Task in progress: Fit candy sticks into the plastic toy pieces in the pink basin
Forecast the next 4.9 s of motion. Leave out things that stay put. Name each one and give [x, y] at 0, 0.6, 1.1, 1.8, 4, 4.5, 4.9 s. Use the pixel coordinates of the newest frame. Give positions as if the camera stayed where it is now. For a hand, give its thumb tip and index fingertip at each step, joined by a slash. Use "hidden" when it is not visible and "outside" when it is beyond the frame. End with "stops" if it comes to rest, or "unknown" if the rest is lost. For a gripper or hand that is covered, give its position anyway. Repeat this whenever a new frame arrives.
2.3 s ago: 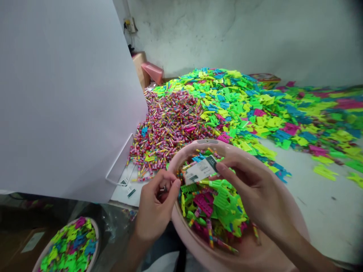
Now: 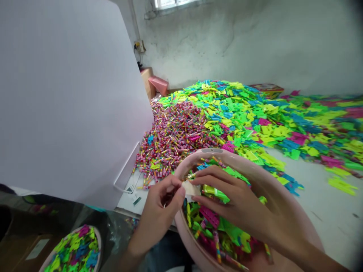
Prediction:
beige adhesive bandage: [189, 189] [145, 252] outside hidden hidden hidden hidden
white printed bandage wrapper: [193, 189] outside [121, 260] [123, 221] [117, 226] [113, 230] [112, 232]
left hand: [185, 186]/[183, 197] [131, 251]/[131, 262] outside [121, 213]/[120, 210] [123, 235]/[122, 234] [114, 235]/[117, 227] [111, 236]/[114, 230]
right hand: [194, 192]/[190, 189] [185, 251]/[179, 268] [115, 258]/[121, 266] [120, 220]/[122, 217] [110, 231]/[116, 234] [108, 236]/[111, 236] [107, 238]/[110, 237]

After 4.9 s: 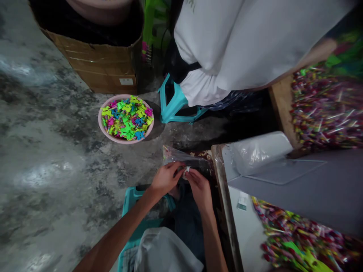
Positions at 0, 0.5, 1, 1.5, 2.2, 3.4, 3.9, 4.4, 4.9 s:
beige adhesive bandage: hidden hidden hidden hidden hidden [205, 203] [251, 232] outside outside
left hand: [183, 169]/[187, 167] [182, 172]/[187, 171] [184, 174]/[187, 172] [177, 174]/[182, 170] [189, 174]/[194, 173] [188, 174]/[197, 167] [251, 233]/[255, 235] outside outside
right hand: [186, 173]/[183, 170] [189, 165]/[188, 169] [190, 163]/[188, 168] [193, 164]/[190, 166] [194, 175]/[191, 174] [210, 207]/[203, 205] [270, 256]/[252, 233] outside outside

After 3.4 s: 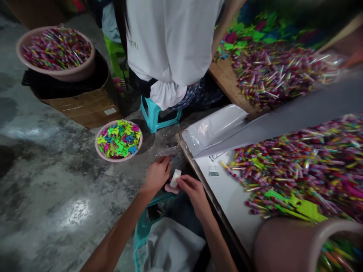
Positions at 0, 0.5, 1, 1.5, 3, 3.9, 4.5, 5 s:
beige adhesive bandage: [175, 178] [189, 179] [241, 226] [254, 237] outside [279, 245] [268, 237] [254, 220]
left hand: [166, 164]/[173, 156] [189, 179]/[192, 180] [239, 222]/[237, 205] [253, 230]/[246, 211] outside [264, 258]/[269, 255] [281, 243]/[267, 242] [282, 221]/[260, 218]
right hand: [177, 179]/[176, 181] [212, 193]/[205, 185] [256, 245]/[280, 224] [262, 252]/[295, 240] outside [295, 255]/[303, 246] [275, 250]/[287, 243] [243, 245]/[261, 240]

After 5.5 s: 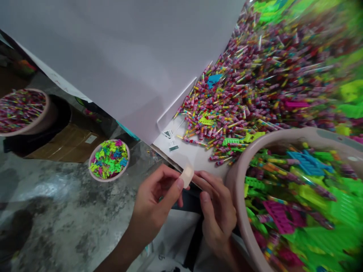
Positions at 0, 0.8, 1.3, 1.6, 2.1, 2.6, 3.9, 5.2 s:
beige adhesive bandage: [187, 176] [223, 189] outside hidden hidden hidden hidden hidden
left hand: [184, 178]/[184, 184] [179, 178]/[190, 180] unknown
right hand: [202, 194]/[204, 177] [215, 193]/[240, 182] unknown

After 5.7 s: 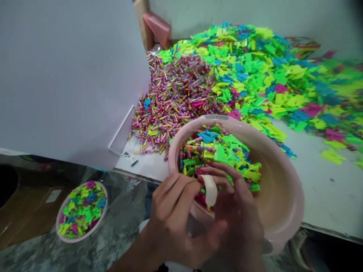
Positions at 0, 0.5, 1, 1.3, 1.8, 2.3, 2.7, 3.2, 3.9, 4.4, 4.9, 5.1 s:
beige adhesive bandage: [210, 189] [197, 181] [207, 186] [214, 189] [216, 189] [212, 214] [225, 204] hidden hidden hidden hidden hidden
large pink basin of toy pieces: [236, 184] [236, 184] [236, 184] [236, 184] [236, 184] [236, 184] [236, 184] [236, 184] [231, 163] [245, 153] stops
magenta plastic toy piece: hidden hidden hidden hidden hidden hidden hidden hidden hidden [233, 115] [249, 114] [254, 123]
left hand: [226, 218]/[213, 188] [198, 187]/[201, 200] [204, 193]/[213, 204] [213, 203]/[220, 213] [201, 196]/[215, 191] [194, 206]/[207, 201] [198, 177]/[225, 167] [211, 189]/[226, 176] [182, 132]/[185, 125] [189, 113]/[187, 116] [265, 89]/[260, 89] [261, 94]/[259, 92]
right hand: [233, 175]/[216, 166] [204, 192]/[214, 171] [216, 190]/[228, 175] [218, 185]/[233, 165] [235, 187]/[222, 165] [216, 185]/[202, 180] [233, 167]/[210, 163] [247, 172]/[228, 157] [259, 137]/[250, 132] [238, 108]/[239, 107] [276, 95]/[264, 102] [273, 102]/[256, 103]

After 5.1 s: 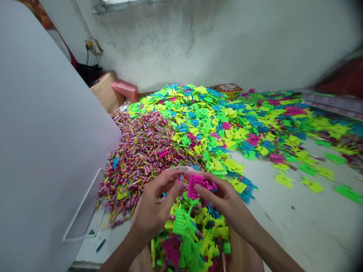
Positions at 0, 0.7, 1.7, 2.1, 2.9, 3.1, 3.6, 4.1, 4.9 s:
magenta plastic toy piece: [200, 186] [184, 217] [165, 210] [166, 204] [169, 203] stops
pink striped candy stick: [181, 178] [179, 192] [172, 197] [172, 196] hidden hidden hidden hidden hidden
yellow plastic toy piece: hidden hidden hidden hidden [213, 159] [212, 157] [185, 178] [182, 182] [177, 191]
pink striped candy stick: hidden hidden hidden hidden hidden hidden [167, 183] [158, 186] [162, 190]
left hand: [181, 183]/[185, 173] [174, 195]/[184, 191] [182, 220]/[173, 193] [179, 213]/[172, 207] [155, 167]/[153, 165] [153, 161]/[154, 163] [170, 188]/[173, 180] [166, 191]/[170, 182] [165, 193]/[166, 187]
right hand: [194, 186]/[189, 179] [187, 202]/[182, 203] [174, 197]/[176, 205] [174, 192]/[174, 195] [208, 155]/[212, 156] [207, 149]/[207, 153] [182, 180]/[182, 171] [188, 175]/[174, 174] [178, 198]/[168, 188]

